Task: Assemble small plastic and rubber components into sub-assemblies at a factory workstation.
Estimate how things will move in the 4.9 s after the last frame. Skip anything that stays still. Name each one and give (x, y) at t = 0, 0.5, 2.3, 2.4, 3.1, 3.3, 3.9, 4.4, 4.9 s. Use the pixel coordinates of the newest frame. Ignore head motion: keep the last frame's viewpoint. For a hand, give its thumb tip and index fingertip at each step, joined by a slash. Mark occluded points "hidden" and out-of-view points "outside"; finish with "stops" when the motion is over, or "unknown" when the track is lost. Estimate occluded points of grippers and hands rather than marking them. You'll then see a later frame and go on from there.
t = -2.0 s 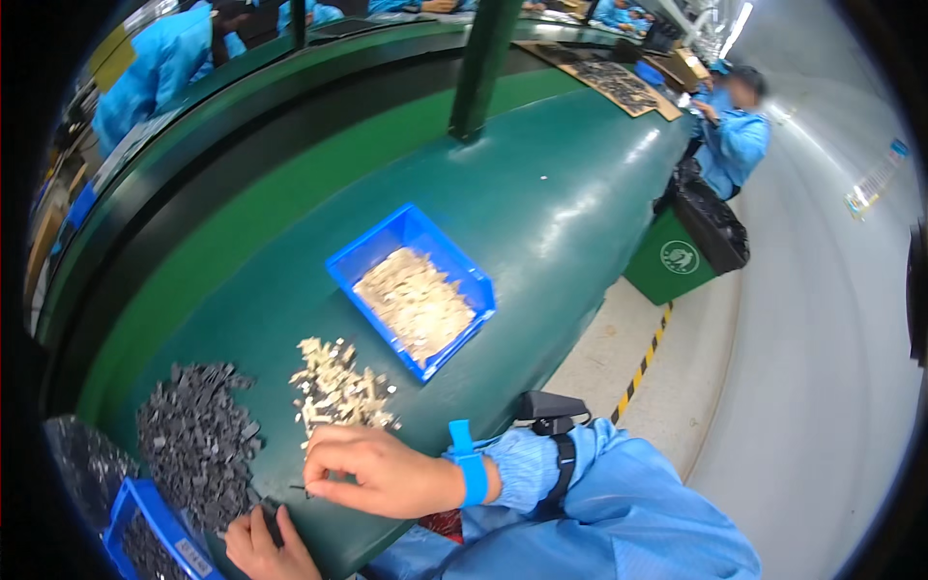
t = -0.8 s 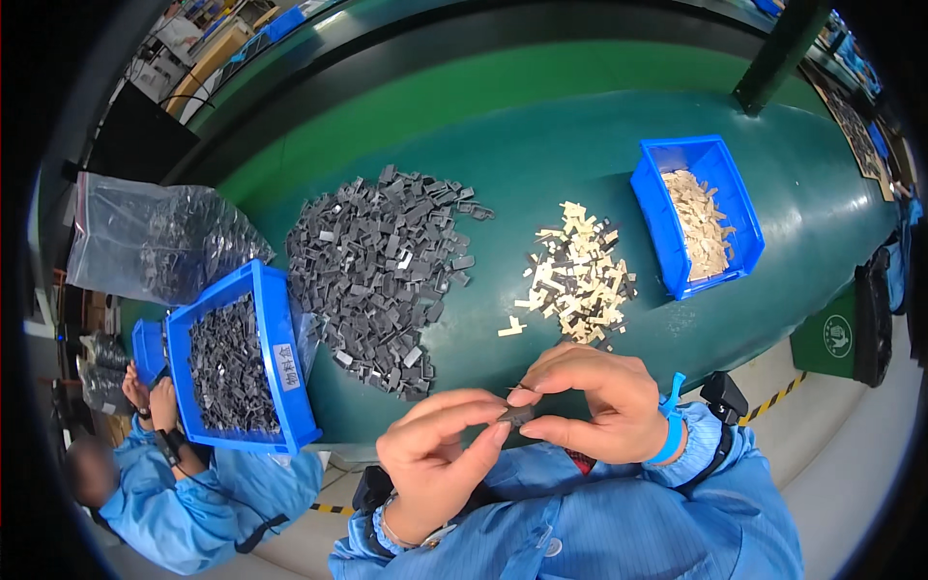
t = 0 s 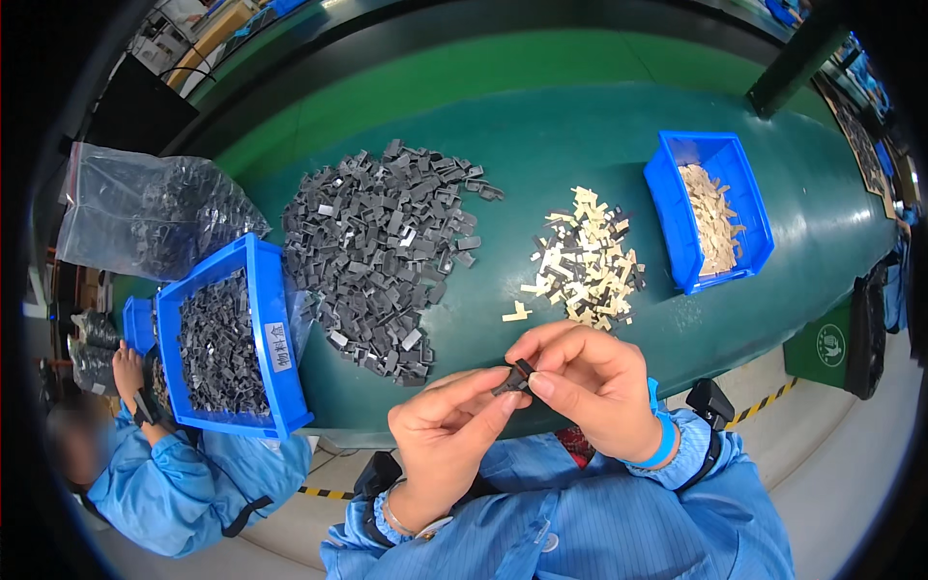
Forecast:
small dark gray plastic housing: (512, 383) (509, 385) (505, 392) (505, 393) (511, 397) (513, 389) (428, 421) hidden hidden
thin black adhesive strip: (523, 367) (518, 366) (514, 380) (514, 380) (517, 384) (517, 385) hidden hidden hidden
thin black adhesive strip: (518, 312) (518, 312) (518, 312) (518, 312) (518, 312) (518, 312) (518, 312) (511, 321) (505, 329)
left hand: (511, 404)/(506, 369) (509, 401)/(502, 371) (501, 408)/(497, 379) (504, 409)/(499, 381) (519, 411)/(518, 368) (503, 409)/(511, 374) (399, 435)/(397, 405) (254, 373)/(231, 345) (447, 377)/(439, 331)
right hand: (537, 385)/(536, 371) (532, 380)/(536, 378) (527, 375)/(534, 365) (527, 385)/(533, 377) (521, 388)/(530, 391) (528, 384)/(528, 386) (534, 384)/(541, 350) (526, 329)/(528, 323) (534, 360)/(519, 327)

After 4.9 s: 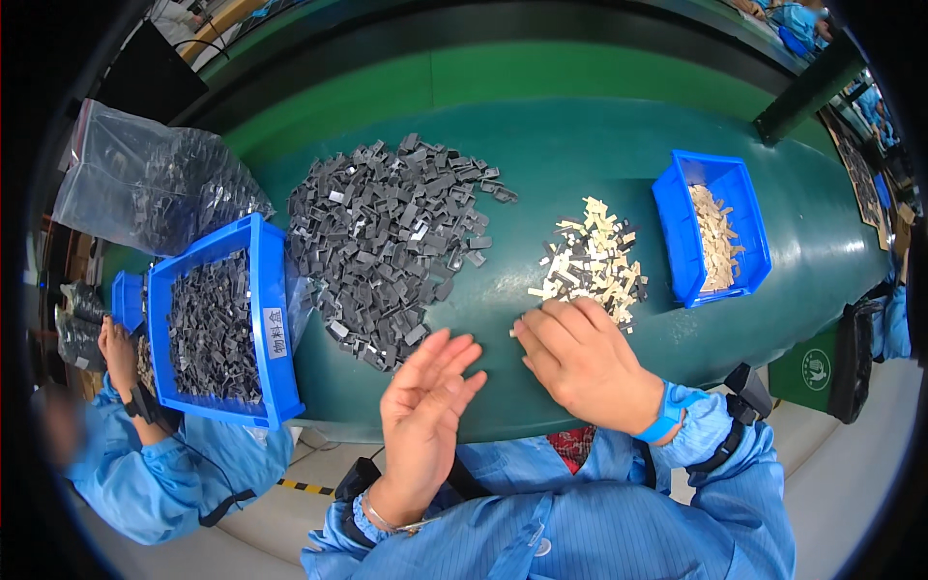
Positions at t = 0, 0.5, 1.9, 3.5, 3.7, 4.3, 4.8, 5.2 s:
thin black adhesive strip: (513, 332) hidden (517, 384) (450, 366) (462, 371) (530, 420) (519, 392) (526, 347)
cream backing paper: hidden hidden (553, 372) (732, 248) hidden hidden hidden hidden
left hand: (455, 377)/(447, 330) (463, 376)/(470, 353) (510, 403)/(519, 393) (445, 379)/(449, 367) (456, 382)/(449, 368) (504, 437)/(526, 441) (486, 400)/(461, 368) (420, 348)/(422, 331)
right hand: (539, 365)/(528, 331) (560, 435)/(549, 421) (562, 372)/(552, 370) (721, 268)/(720, 268) (758, 234)/(762, 237) (548, 411)/(544, 400) (534, 388)/(538, 382) (544, 358)/(547, 353)

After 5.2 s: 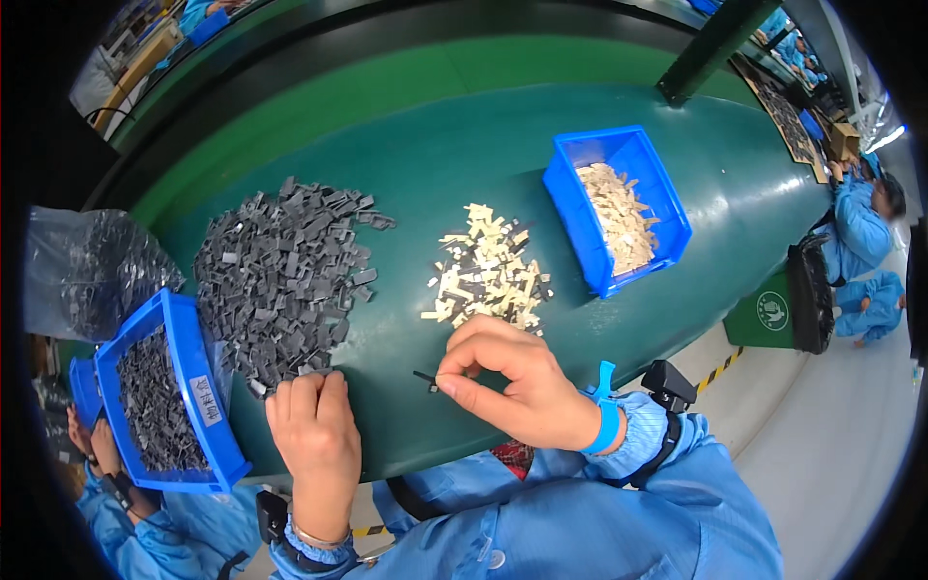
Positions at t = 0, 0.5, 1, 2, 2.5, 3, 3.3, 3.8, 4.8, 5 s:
thin black adhesive strip: (426, 380) (436, 399) (430, 417) (432, 399) (433, 400) (430, 405) (428, 417) hidden hidden hidden
small dark gray plastic housing: hidden (442, 429) (439, 434) (431, 418) (433, 421) (430, 422) (426, 430) (442, 435) (255, 455) hidden
left hand: (339, 391)/(335, 376) (419, 443)/(416, 427) (424, 445)/(424, 418) (439, 436)/(423, 401) (438, 437)/(423, 403) (431, 440)/(417, 409) (429, 447)/(416, 409) (448, 440)/(430, 397) (249, 479)/(237, 447) (143, 452)/(125, 433)
right hand: (451, 385)/(454, 379) (447, 447)/(446, 394) (451, 444)/(446, 413) (444, 413)/(448, 408) (440, 416)/(451, 412) (437, 417)/(450, 408) (443, 422)/(446, 412) (455, 429)/(461, 424) (475, 356)/(480, 338) (477, 322)/(466, 306)

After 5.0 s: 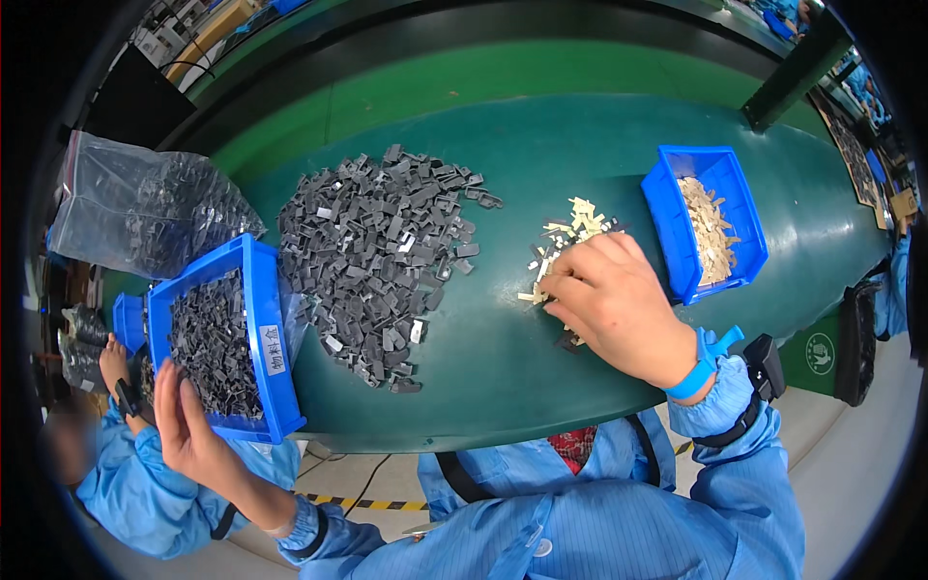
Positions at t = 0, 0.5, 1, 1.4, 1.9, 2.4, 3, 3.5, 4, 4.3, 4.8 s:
thin black adhesive strip: (532, 297) (531, 300) (530, 302) (521, 301) (514, 303) (523, 345) (521, 382) (515, 385) (514, 393) (510, 395) (495, 372)
left hand: (185, 391)/(168, 370) (484, 405)/(485, 364) (503, 373)/(491, 323) (507, 360)/(483, 303) (527, 345)/(519, 306) (510, 353)/(523, 350) (511, 390)/(528, 388) (515, 402)/(521, 387) (511, 406)/(516, 393) (512, 410)/(513, 393) (492, 389)/(506, 382)
right hand: (562, 309)/(556, 291) (541, 303)/(537, 296) (547, 299)/(547, 286) (547, 300)/(544, 294) (538, 318)/(537, 297) (540, 360)/(535, 335) (545, 391)/(537, 376) (533, 394)/(528, 384) (535, 402)/(528, 383) (529, 400)/(526, 390) (528, 377)/(515, 364)

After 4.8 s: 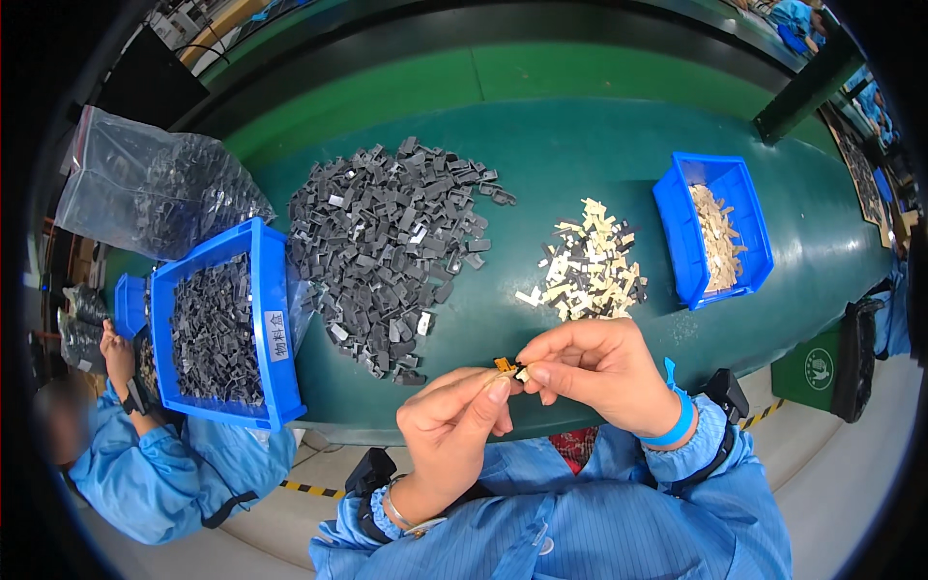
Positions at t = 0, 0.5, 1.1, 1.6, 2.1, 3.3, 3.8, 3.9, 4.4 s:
thin black adhesive strip: (505, 365) (514, 371) (514, 376) (495, 369) (488, 385) hidden hidden hidden hidden
cream backing paper: (522, 374) (517, 381) (531, 374) (544, 369) hidden hidden hidden hidden hidden
pile of dark gray plastic housings: (386, 249) (386, 249) (386, 249) (386, 249) (386, 249) (386, 249) (370, 251) (369, 255) (378, 273)
left hand: (500, 382)/(513, 377) (512, 386)/(514, 367) (509, 392)/(509, 369) (480, 381)/(499, 366) (488, 399)/(488, 390) (471, 266)/(453, 170) (471, 215)/(464, 178) (463, 241)/(458, 204) (453, 328)/(426, 278)
right hand: (536, 372)/(523, 360) (534, 384)/(522, 375) (525, 385)/(510, 377) (576, 363)/(569, 354) (752, 235)/(754, 234) (580, 323)/(583, 321) (608, 325)/(612, 326) (605, 325)/(610, 326) (624, 319)/(630, 318)

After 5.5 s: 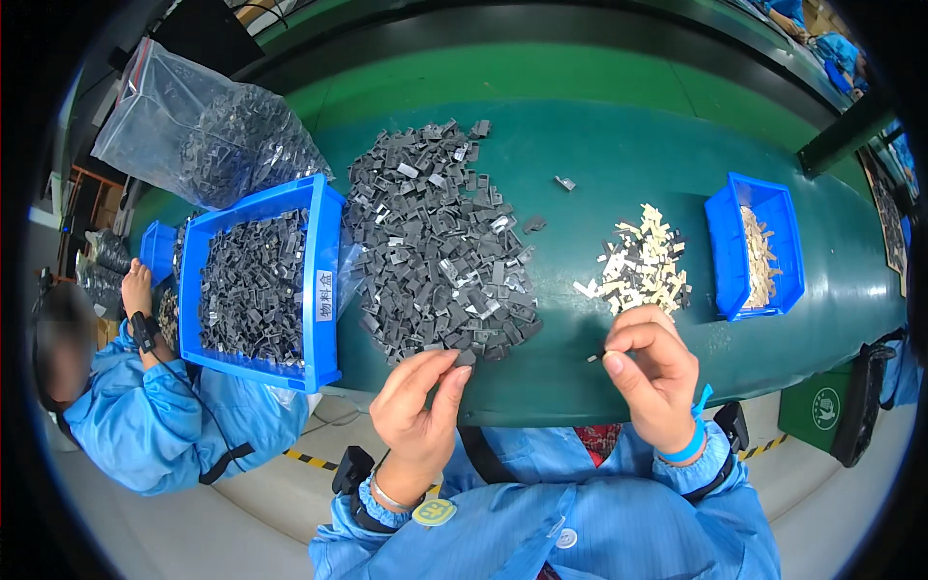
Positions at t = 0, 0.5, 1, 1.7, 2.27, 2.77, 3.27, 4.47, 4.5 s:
small dark gray plastic housing: (465, 358) (563, 394) (582, 358) (575, 392) (584, 392) (570, 379) (571, 381) (577, 400) (575, 397)
left hand: (459, 370)/(452, 355) (538, 402)/(552, 380) (567, 372)/(580, 342) (559, 380)/(585, 356) (567, 406)/(579, 382) (555, 394)/(563, 364) (557, 395)/(564, 370) (556, 406)/(570, 383) (555, 404)/(569, 381)
right hand: (601, 361)/(609, 350) (564, 409)/(591, 363) (590, 381)/(598, 374) (585, 403)/(602, 362) (581, 407)/(604, 356) (596, 386)/(597, 372) (591, 382)/(597, 372) (589, 389)/(594, 358) (594, 385)/(599, 354)

